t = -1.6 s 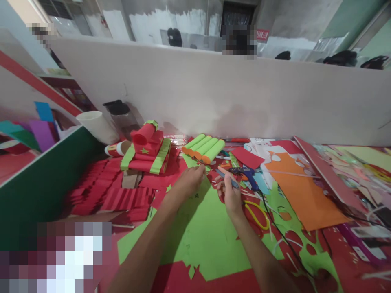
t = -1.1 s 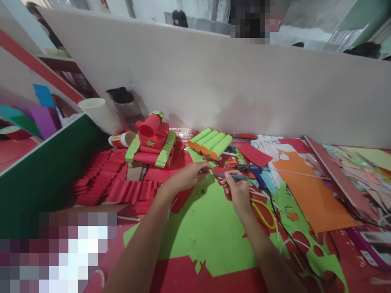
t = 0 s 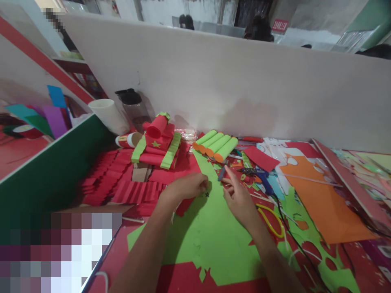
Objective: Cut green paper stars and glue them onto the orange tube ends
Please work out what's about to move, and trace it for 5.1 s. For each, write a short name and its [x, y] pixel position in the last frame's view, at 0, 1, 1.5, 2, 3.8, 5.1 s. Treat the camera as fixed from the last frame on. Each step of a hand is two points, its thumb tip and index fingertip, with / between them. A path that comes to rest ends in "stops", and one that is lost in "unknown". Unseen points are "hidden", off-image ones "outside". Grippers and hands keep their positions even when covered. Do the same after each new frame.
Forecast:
blue-grey pen: [222, 173] [212, 171] stops
scissors with red and yellow handles: [265, 214] [256, 208] [252, 205] [252, 204] hidden [259, 171]
green paper sheet with jagged cut edge: [221, 232] [221, 233] [218, 239] [207, 237] [244, 160] [224, 150]
left hand: [200, 190]/[205, 192] [210, 197]/[206, 200] [212, 190]/[204, 194] [207, 193]/[200, 195] [224, 169]/[220, 167] [222, 171]/[220, 177]
right hand: [225, 189]/[225, 167] [219, 198]/[217, 195] [252, 210]/[247, 199] [256, 219]/[252, 203] unknown

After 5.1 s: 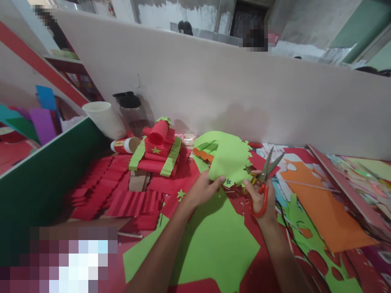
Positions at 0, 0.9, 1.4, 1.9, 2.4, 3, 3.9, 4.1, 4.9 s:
scissors with red and yellow handles: [263, 178] [230, 191] [230, 193] [232, 190] [231, 189] [230, 188] [230, 188] [231, 187] [233, 185]
green paper sheet with jagged cut edge: [227, 156] [201, 143] [204, 145] [213, 155] [215, 155] [214, 155] [214, 156] [208, 153] [208, 155]
left hand: [228, 179]/[226, 185] [211, 161]/[210, 163] [209, 161]/[209, 167] [218, 167]/[218, 168] [221, 168]/[220, 166] [220, 167]/[220, 165] [220, 167]/[219, 161] [222, 169]/[220, 166] [226, 170]/[225, 174]
right hand: [246, 181]/[252, 174] [225, 210]/[224, 194] [227, 204]/[225, 196] [228, 199]/[225, 195] [227, 197]/[226, 196] [226, 196]/[225, 195] [226, 193]/[225, 194] [229, 192]/[225, 192] [234, 190]/[226, 190]

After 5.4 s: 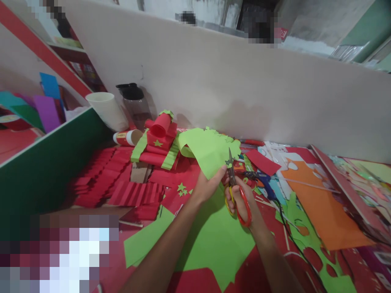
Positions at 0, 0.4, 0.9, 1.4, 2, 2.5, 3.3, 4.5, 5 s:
scissors with red and yellow handles: [232, 180] [232, 180] [232, 181] [232, 183] [232, 183] [232, 183] [231, 183] [245, 194] [250, 201]
green paper sheet with jagged cut edge: [210, 150] [209, 149] [213, 152] [217, 153] [218, 153] [217, 153] [218, 152] [221, 152] [224, 155]
left hand: [228, 165]/[226, 171] [226, 166]/[225, 175] [222, 166]/[222, 175] [222, 163]/[222, 170] [223, 162]/[223, 169] [223, 164]/[223, 169] [224, 164]/[218, 160] [219, 161]/[214, 153] [222, 165]/[215, 159]
right hand: [233, 184]/[225, 185] [231, 185]/[225, 186] [228, 187]/[225, 186] [229, 188]/[226, 189] [233, 190]/[226, 188] [229, 187]/[226, 189] [228, 188]/[226, 189] [249, 197]/[236, 191] [262, 208]/[240, 209]

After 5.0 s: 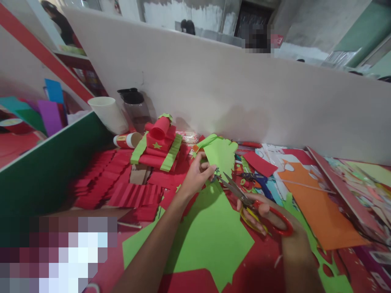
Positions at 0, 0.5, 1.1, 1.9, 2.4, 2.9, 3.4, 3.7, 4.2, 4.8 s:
scissors with red and yellow handles: [246, 201] [242, 198] [237, 194] [237, 193] [237, 193] [237, 193] [236, 192] [234, 190] [233, 189] [231, 186]
green paper sheet with jagged cut edge: [221, 156] [226, 161] [227, 163] [228, 163] [228, 163] [228, 161] [227, 160] [227, 159] [227, 159] [225, 157]
left hand: [219, 166]/[212, 160] [223, 170]/[215, 163] [225, 171]/[216, 164] [224, 171]/[216, 164] [224, 171]/[216, 164] [224, 170]/[216, 163] [224, 168]/[216, 162] stops

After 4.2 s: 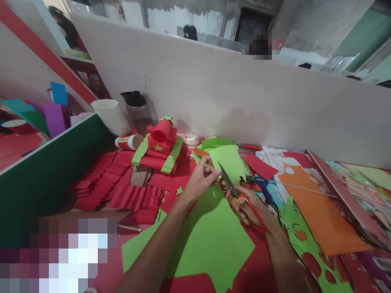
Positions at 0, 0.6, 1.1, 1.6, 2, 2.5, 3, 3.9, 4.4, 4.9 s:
scissors with red and yellow handles: [234, 192] [232, 189] [230, 187] [229, 187] [230, 187] [229, 188] [229, 187] [229, 188] [231, 193] [262, 212]
green paper sheet with jagged cut edge: [227, 162] [226, 160] [216, 154] [216, 154] [216, 154] [216, 154] [216, 154] [221, 157] [219, 155] [223, 186]
left hand: [223, 171]/[216, 165] [224, 168]/[213, 162] [224, 169]/[218, 176] [223, 170]/[217, 177] [223, 170]/[217, 177] [222, 170]/[217, 178] [222, 170]/[216, 178] [220, 167]/[218, 172] [215, 164]/[212, 165] [216, 172]/[217, 173]
right hand: [232, 195]/[227, 196] [233, 192]/[225, 193] [233, 191]/[223, 192] [230, 191]/[223, 192] [231, 191]/[223, 192] [233, 194]/[223, 192] [231, 192]/[222, 194] [227, 191]/[223, 194] [232, 196]/[224, 198] [296, 226]/[253, 225]

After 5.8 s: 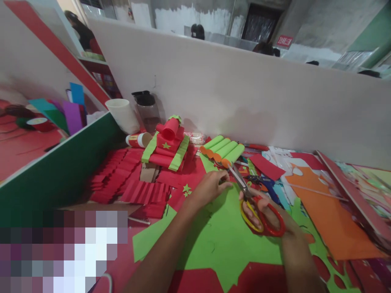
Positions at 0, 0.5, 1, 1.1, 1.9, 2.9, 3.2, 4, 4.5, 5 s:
scissors with red and yellow handles: [247, 194] [246, 189] [246, 188] [246, 188] [251, 205] [238, 198] [236, 196] stops
left hand: [233, 185]/[230, 185] [227, 183]/[225, 186] [227, 183]/[229, 186] [229, 182]/[231, 184] [227, 172]/[227, 176] [229, 171]/[228, 172] [228, 170]/[226, 171] [228, 169]/[225, 169] stops
right hand: [262, 200]/[242, 202] [250, 194]/[241, 195] [250, 190]/[239, 191] [251, 192]/[239, 191] [256, 206]/[247, 214] [240, 201]/[229, 199] [237, 200]/[228, 197] [239, 197]/[227, 197] [237, 195]/[226, 197] [237, 197]/[226, 200]

